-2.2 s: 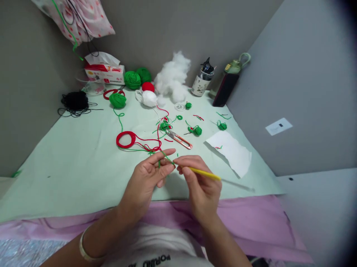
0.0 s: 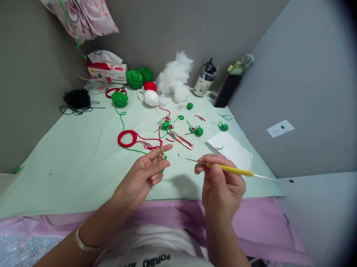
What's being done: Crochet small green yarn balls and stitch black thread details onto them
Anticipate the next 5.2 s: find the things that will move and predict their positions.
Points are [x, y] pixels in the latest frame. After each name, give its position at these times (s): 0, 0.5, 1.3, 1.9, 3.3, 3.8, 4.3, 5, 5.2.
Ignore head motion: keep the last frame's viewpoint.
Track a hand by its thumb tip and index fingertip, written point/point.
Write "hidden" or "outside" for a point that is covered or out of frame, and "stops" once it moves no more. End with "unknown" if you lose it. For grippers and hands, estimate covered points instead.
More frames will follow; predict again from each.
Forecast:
yellow-handled crochet hook: [230, 169] [215, 173] [213, 181] [219, 181] [216, 167] [215, 168] [203, 177] [196, 194] [213, 174]
small green crochet piece: [166, 158] [169, 163] [171, 165] [174, 175] [176, 169] [177, 163] [175, 167] [178, 168] [183, 168]
left hand: [173, 163]/[173, 148] [175, 164]/[171, 160] [177, 167]/[171, 166] [179, 175]/[176, 149] [182, 172]/[181, 154] [170, 157]/[176, 151] [179, 170]/[173, 144] [182, 169]/[176, 147] [183, 168]/[182, 151]
right hand: [208, 164]/[201, 162] [196, 168]/[189, 165] [190, 173]/[184, 171] [194, 177]/[187, 177] [202, 166]/[194, 166] [196, 162]/[189, 160] [182, 172]/[176, 165] [183, 173]/[177, 164] [192, 168]/[187, 163]

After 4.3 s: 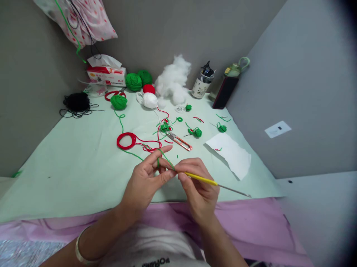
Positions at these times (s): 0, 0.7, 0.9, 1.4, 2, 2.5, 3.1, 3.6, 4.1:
yellow-handled crochet hook: [201, 179] [194, 196] [210, 176] [212, 161] [215, 168] [185, 204] [213, 179] [215, 175] [204, 184]
small green crochet piece: [173, 169] [176, 170] [181, 170] [179, 171] [177, 170] [177, 171] [177, 169] stops
left hand: [178, 172]/[171, 146] [180, 171]/[174, 148] [181, 170]/[180, 153] [178, 168]/[180, 153] [175, 167]/[177, 154] [178, 169]/[179, 154] [179, 168]/[179, 156] [176, 167]/[176, 158] [178, 168]/[178, 154]
right hand: [180, 174]/[174, 167] [181, 174]/[174, 166] [190, 169]/[185, 165] [203, 161]/[194, 164] [201, 167]/[191, 167] [179, 182]/[171, 176] [190, 174]/[183, 169] [202, 170]/[195, 168] [184, 176]/[176, 169]

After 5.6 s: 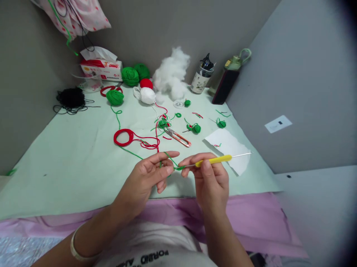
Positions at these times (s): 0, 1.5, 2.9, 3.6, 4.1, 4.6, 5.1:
yellow-handled crochet hook: [214, 160] [217, 194] [213, 181] [194, 199] [199, 191] [209, 176] [211, 165]
right hand: [203, 159]/[192, 163] [193, 182]/[183, 175] [191, 173]/[181, 171] [180, 177]/[173, 169] [184, 172]/[176, 165] [189, 169]/[182, 164] [196, 164]/[188, 165]

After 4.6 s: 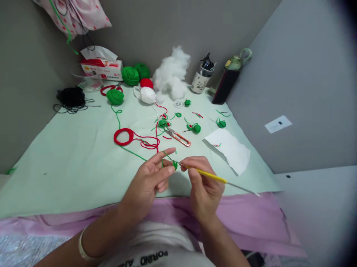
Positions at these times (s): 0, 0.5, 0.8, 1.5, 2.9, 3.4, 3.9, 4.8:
yellow-handled crochet hook: [209, 175] [210, 165] [206, 184] [213, 162] [212, 169] [216, 173] [212, 181] [215, 178]
right hand: [188, 168]/[181, 164] [196, 163]/[187, 164] [186, 171]/[180, 165] [202, 162]/[191, 164] [196, 166]/[185, 164] [198, 168]/[187, 167] [193, 172]/[183, 167] [195, 170]/[185, 166]

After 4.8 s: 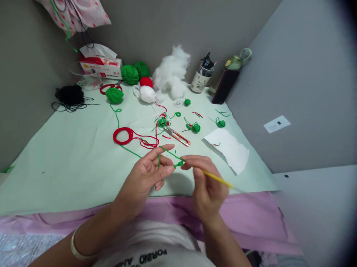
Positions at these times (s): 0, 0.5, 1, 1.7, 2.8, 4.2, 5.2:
yellow-handled crochet hook: [214, 177] [214, 163] [216, 170] [188, 204] [207, 181] [204, 170] [214, 160]
right hand: [194, 169]/[185, 165] [204, 162]/[192, 164] [202, 167]/[190, 167] [175, 180]/[168, 173] [183, 173]/[176, 167] [187, 167]/[181, 165] [203, 159]/[192, 163]

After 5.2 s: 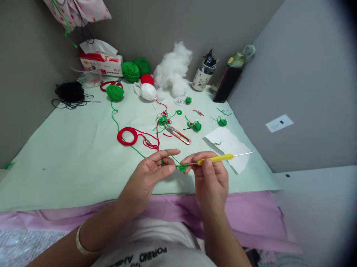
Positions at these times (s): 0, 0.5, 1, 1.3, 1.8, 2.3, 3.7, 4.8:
yellow-handled crochet hook: [216, 159] [216, 182] [221, 173] [214, 172] [208, 183] [209, 171] [219, 162] [216, 170]
small green crochet piece: [182, 168] [178, 168] [179, 162] [179, 163] [177, 161] [179, 164] [182, 170] [181, 165]
right hand: [205, 158]/[193, 161] [194, 173]/[183, 168] [200, 167]/[189, 165] [193, 164]/[183, 163] [188, 171]/[180, 164] [186, 165]/[179, 160] [206, 161]/[195, 163] [196, 165]/[186, 162]

